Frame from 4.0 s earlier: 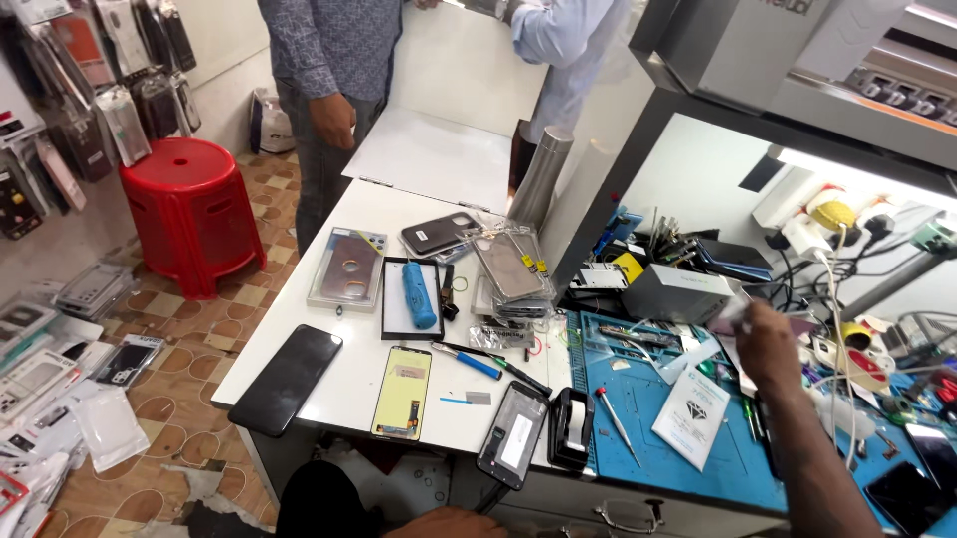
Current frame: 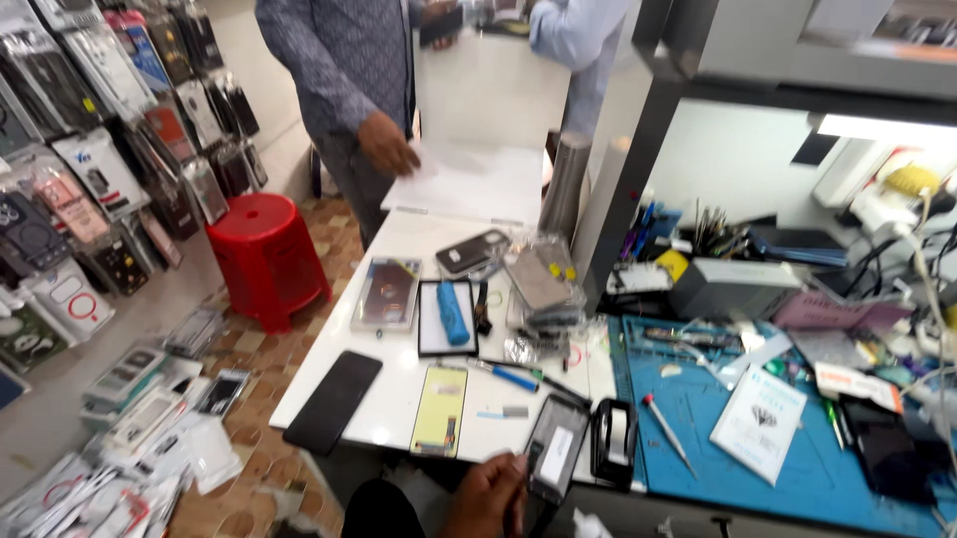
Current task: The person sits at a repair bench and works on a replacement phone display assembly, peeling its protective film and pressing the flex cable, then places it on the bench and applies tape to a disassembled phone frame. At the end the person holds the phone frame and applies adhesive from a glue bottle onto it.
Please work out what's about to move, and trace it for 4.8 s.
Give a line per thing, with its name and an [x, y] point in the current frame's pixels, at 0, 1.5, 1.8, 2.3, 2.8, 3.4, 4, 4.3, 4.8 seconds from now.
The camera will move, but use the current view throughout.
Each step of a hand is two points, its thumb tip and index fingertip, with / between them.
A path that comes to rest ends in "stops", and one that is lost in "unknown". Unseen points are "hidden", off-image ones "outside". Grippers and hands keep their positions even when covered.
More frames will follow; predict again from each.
disassembled black phone frame with white label: [555, 447] [555, 447] [555, 447] [548, 440] [593, 499] outside [478, 533] [445, 488] [398, 493]
white, black and pink glue tube: hidden outside outside outside outside outside [790, 413] [771, 423] [834, 488]
left hand: [523, 462]/[525, 485] [537, 413]/[516, 385] [567, 475]/[529, 402] [555, 427]/[536, 396] [581, 486]/[582, 444] outside [426, 434]/[561, 453] [386, 368]/[563, 385] [347, 408]/[544, 392]

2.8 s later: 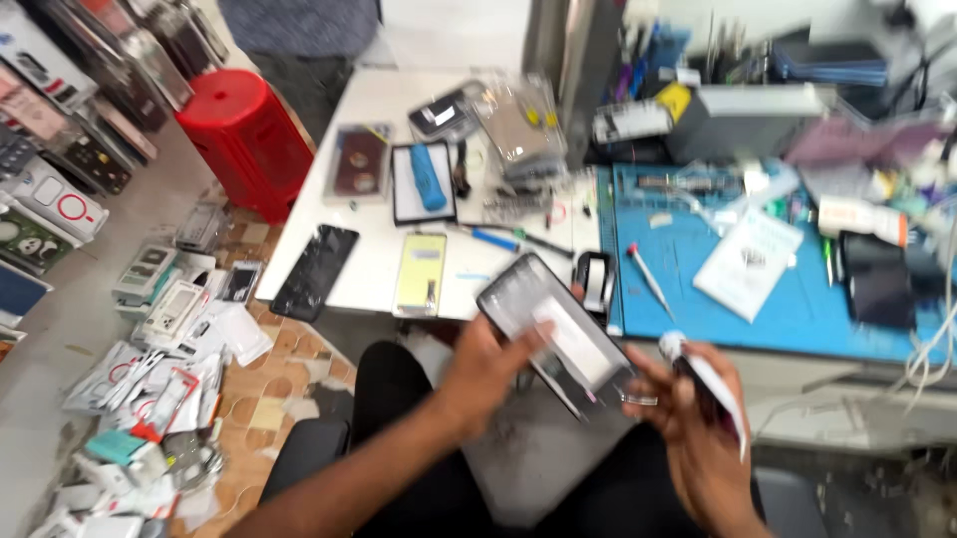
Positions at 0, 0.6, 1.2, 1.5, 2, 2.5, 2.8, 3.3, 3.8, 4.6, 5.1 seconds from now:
disassembled black phone frame with white label: [553, 333] [588, 447] [396, 359] [287, 299] [234, 308] [210, 346] [182, 385] [118, 411] [141, 347] [91, 350] outside
white, black and pink glue tube: [709, 389] [690, 377] [785, 245] [766, 260] [808, 307] [744, 443] [679, 431] [777, 405] [822, 280] [758, 440] [591, 532]
left hand: [550, 325]/[557, 289] [518, 376]/[583, 433] [367, 279]/[510, 288] [276, 200]/[478, 201] [232, 244]/[463, 215] [244, 252]/[433, 240] [223, 265]/[430, 258] [167, 281]/[403, 245] [151, 259]/[367, 216] [159, 257]/[360, 216] [42, 430]/[386, 262]
right hand: [680, 385]/[686, 343] [639, 416]/[653, 362] [744, 244]/[753, 277] [728, 259]/[752, 295] [806, 313]/[768, 288] [808, 440]/[714, 416] [735, 418]/[649, 406] [809, 389]/[748, 360] [765, 270]/[767, 295] [730, 434]/[705, 385] [582, 529]/[622, 507]

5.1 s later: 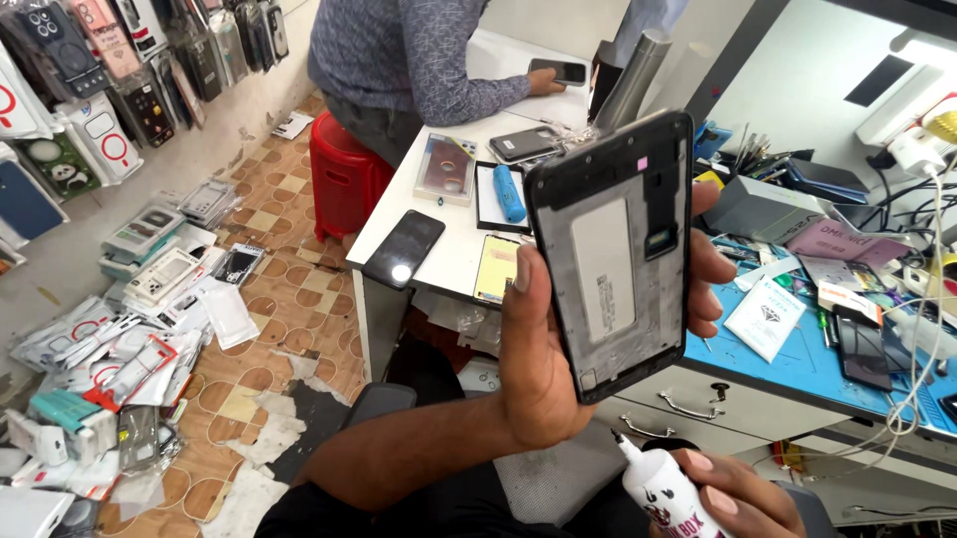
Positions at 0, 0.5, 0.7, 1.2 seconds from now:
disassembled black phone frame with white label: [616, 257] [624, 279] [619, 280] [615, 282]
left hand: [506, 248]/[693, 204] [521, 276]/[699, 222] [515, 278]/[698, 223] [514, 281]/[691, 229]

